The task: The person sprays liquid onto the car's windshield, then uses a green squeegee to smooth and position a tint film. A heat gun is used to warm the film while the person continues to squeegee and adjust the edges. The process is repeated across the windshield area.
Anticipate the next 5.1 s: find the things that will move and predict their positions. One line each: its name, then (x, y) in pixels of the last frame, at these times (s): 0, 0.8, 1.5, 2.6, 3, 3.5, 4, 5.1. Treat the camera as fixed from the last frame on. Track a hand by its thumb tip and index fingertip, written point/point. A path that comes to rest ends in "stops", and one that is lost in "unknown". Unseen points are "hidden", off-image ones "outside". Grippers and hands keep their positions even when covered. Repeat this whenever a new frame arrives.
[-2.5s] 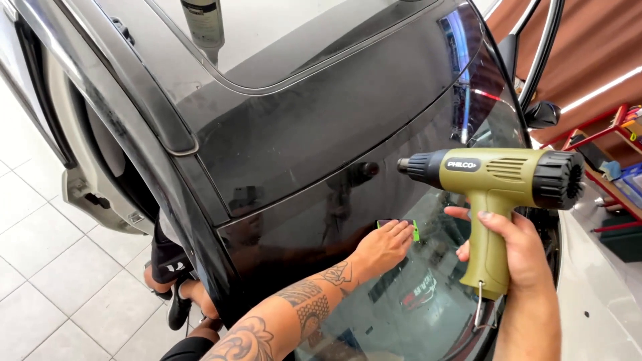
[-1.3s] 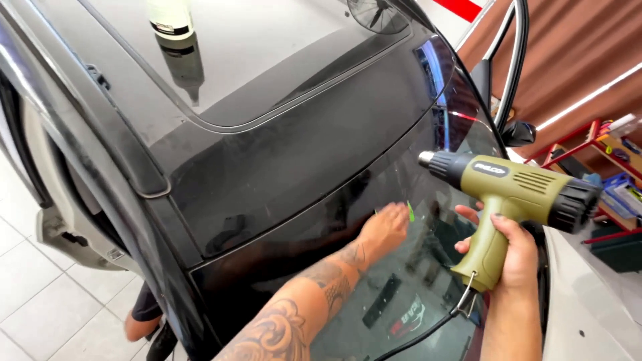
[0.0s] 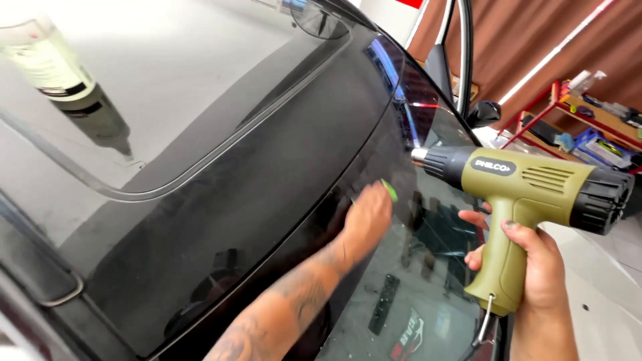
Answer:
olive green heat gun: (520, 191) (543, 216) (454, 189) (441, 206) (549, 227) (443, 222) (499, 246) (476, 273)
green squeegee: (384, 191) (366, 197) (385, 248) (372, 252) (368, 188) (368, 268) (350, 174) (342, 193)
left hand: (381, 208)/(386, 189) (363, 217)/(367, 195) (385, 264)/(392, 251) (380, 279)/(389, 259) (377, 213)/(382, 196) (372, 302)/(386, 277) (369, 198)/(369, 177) (361, 214)/(361, 193)
right hand: (505, 225)/(483, 210) (524, 256)/(501, 232) (448, 217)/(434, 210) (434, 240)/(421, 225) (518, 277)/(506, 248) (443, 256)/(426, 238) (493, 297)/(473, 269) (482, 338)/(464, 297)

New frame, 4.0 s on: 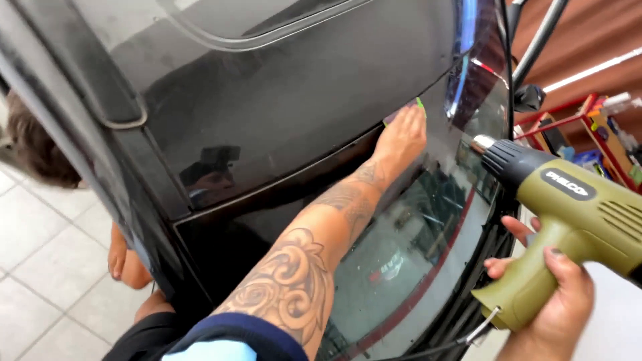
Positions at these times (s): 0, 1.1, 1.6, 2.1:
olive green heat gun: (574, 216) (553, 231) (517, 189) (545, 227)
green squeegee: (407, 110) (396, 127) (388, 207) (409, 120)
left hand: (417, 141)/(425, 120) (406, 153)/(416, 133) (387, 234)/(404, 217) (416, 148)/(427, 129)
right hand: (549, 256)/(529, 229) (540, 283)/(521, 249) (507, 224)/(488, 207) (557, 263)/(539, 229)

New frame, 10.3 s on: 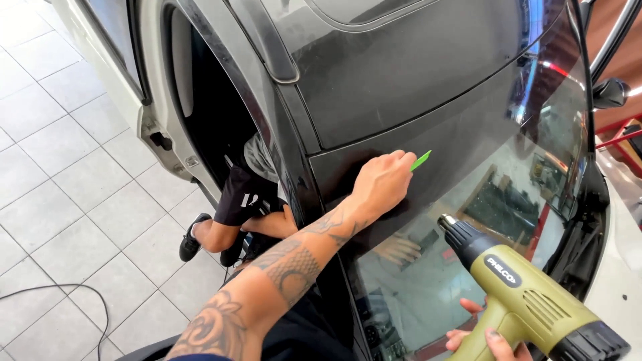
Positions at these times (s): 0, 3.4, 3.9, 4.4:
olive green heat gun: (522, 299) hidden (576, 158) outside
green squeegee: (419, 160) (421, 187) (460, 181) (461, 163)
left hand: (401, 175)/(401, 178) (403, 200)/(412, 193) (454, 198)/(468, 183) (458, 180)/(471, 162)

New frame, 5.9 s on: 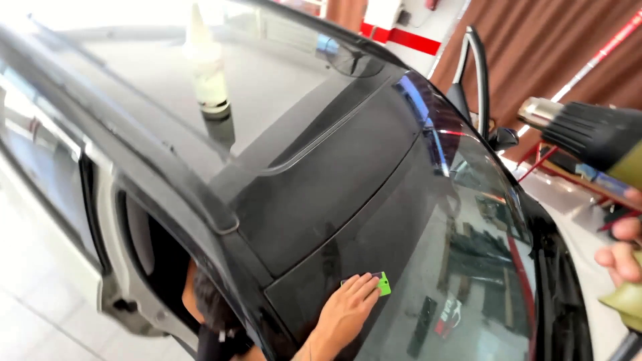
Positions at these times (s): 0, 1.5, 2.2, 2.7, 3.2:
olive green heat gun: (607, 150) (540, 158) (500, 159) (512, 148) (519, 160)
green squeegee: (375, 283) (443, 187) (439, 195) (436, 153) (440, 185)
left hand: (365, 298)/(377, 288) (436, 197)/(445, 188) (440, 210)/(445, 197) (435, 163)/(437, 150) (438, 202)/(445, 188)
right hand: outside/(629, 208) (531, 175)/(513, 172) (490, 172)/(479, 174) (502, 165)/(490, 163) (519, 176)/(498, 176)

